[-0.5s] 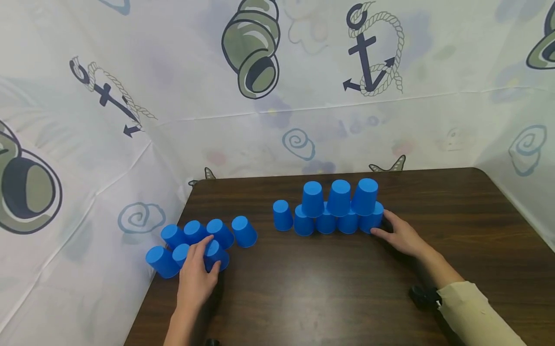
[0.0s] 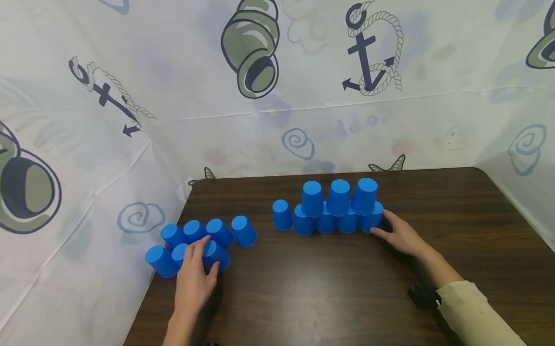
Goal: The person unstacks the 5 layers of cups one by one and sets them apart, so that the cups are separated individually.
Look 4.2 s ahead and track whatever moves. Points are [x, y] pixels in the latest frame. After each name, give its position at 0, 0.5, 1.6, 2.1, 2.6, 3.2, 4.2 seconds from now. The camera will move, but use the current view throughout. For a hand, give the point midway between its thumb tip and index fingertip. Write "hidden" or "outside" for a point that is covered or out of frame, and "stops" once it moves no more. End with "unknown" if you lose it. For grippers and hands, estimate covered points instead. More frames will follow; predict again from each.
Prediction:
blue plastic cup: [312, 198] [312, 198] [313, 197] [290, 213] [237, 250] stops
left hand: [208, 250] [225, 230] [309, 191] [283, 208] [231, 246] [235, 246] [239, 236]

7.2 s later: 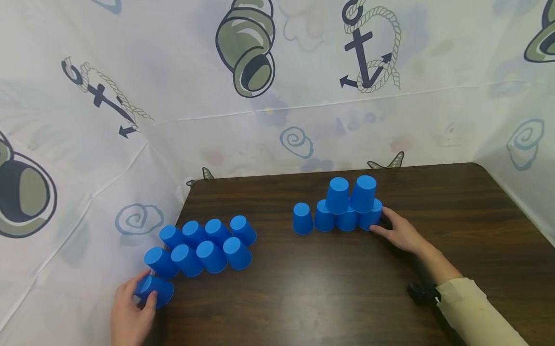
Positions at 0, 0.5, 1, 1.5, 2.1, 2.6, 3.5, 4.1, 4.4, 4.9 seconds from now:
blue plastic cup: [337, 194] [337, 194] [337, 194] [337, 194] [337, 194] [339, 193] [261, 243] [177, 285] stops
left hand: [144, 281] [130, 277] [219, 246] [309, 215] [334, 189] [335, 190] [254, 239] [167, 280] [167, 283] [169, 285]

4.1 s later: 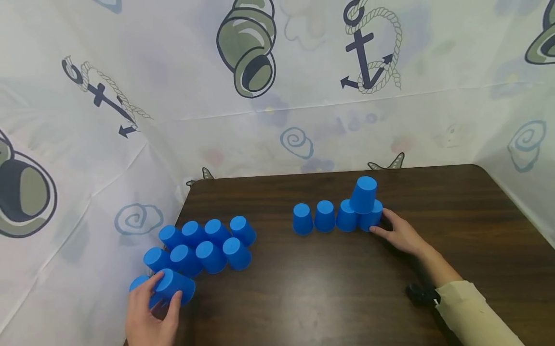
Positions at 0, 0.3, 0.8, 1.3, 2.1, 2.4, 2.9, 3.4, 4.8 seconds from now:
blue plastic cup: [364, 194] [364, 194] [364, 194] [364, 194] [364, 194] [364, 194] [364, 194] [364, 194] [310, 220]
left hand: [166, 280] [166, 284] [168, 285] [165, 288] [196, 265] [270, 250] [343, 214] [359, 189] [301, 217]

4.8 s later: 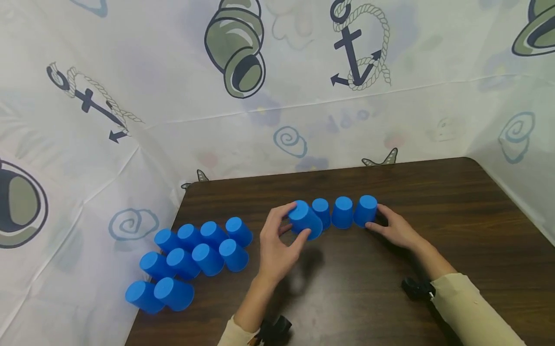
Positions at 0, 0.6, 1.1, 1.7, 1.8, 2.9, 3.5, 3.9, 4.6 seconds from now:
blue plastic cup: [305, 219] [206, 285] [202, 291] [202, 287] stops
blue plastic cup: [298, 217] [298, 217] [298, 217] [298, 217] [298, 217] [298, 217] [300, 217] [301, 218] [282, 244]
left hand: [296, 216] [198, 281] [193, 289] [191, 288] [191, 288] [271, 242] [295, 212] [297, 211] [278, 236]

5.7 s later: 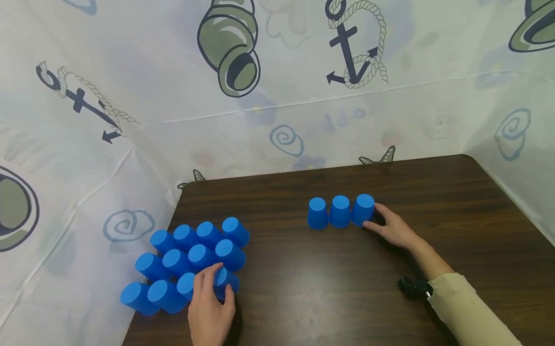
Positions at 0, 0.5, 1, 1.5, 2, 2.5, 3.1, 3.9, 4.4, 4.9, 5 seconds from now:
blue plastic cup: [317, 213] [317, 213] [317, 213] [317, 213] [317, 212] [317, 212] [284, 245] [257, 278] [255, 280] stops
left hand: [220, 275] [220, 276] [227, 261] [286, 232] [308, 207] [311, 205] [278, 236] [251, 270] [248, 269] [294, 250] [300, 244]

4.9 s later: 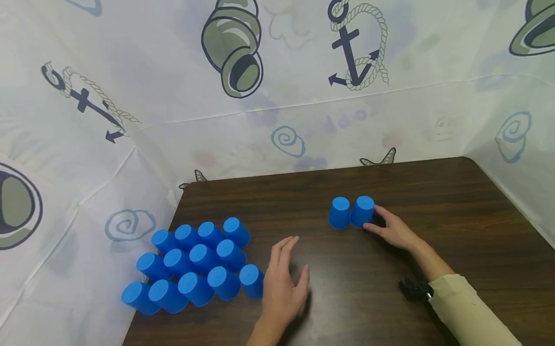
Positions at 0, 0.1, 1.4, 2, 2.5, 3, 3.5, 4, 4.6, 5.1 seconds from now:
blue plastic cup: [340, 212] [340, 212] [339, 212] [309, 211] [268, 220] [264, 224] stops
blue plastic cup: [362, 211] [362, 211] [362, 211] [362, 211] [362, 211] [362, 211] [360, 211] [335, 215] [289, 221] [290, 222]
left hand: [295, 250] [301, 245] [332, 207] [302, 205] [261, 213] [257, 219] stops

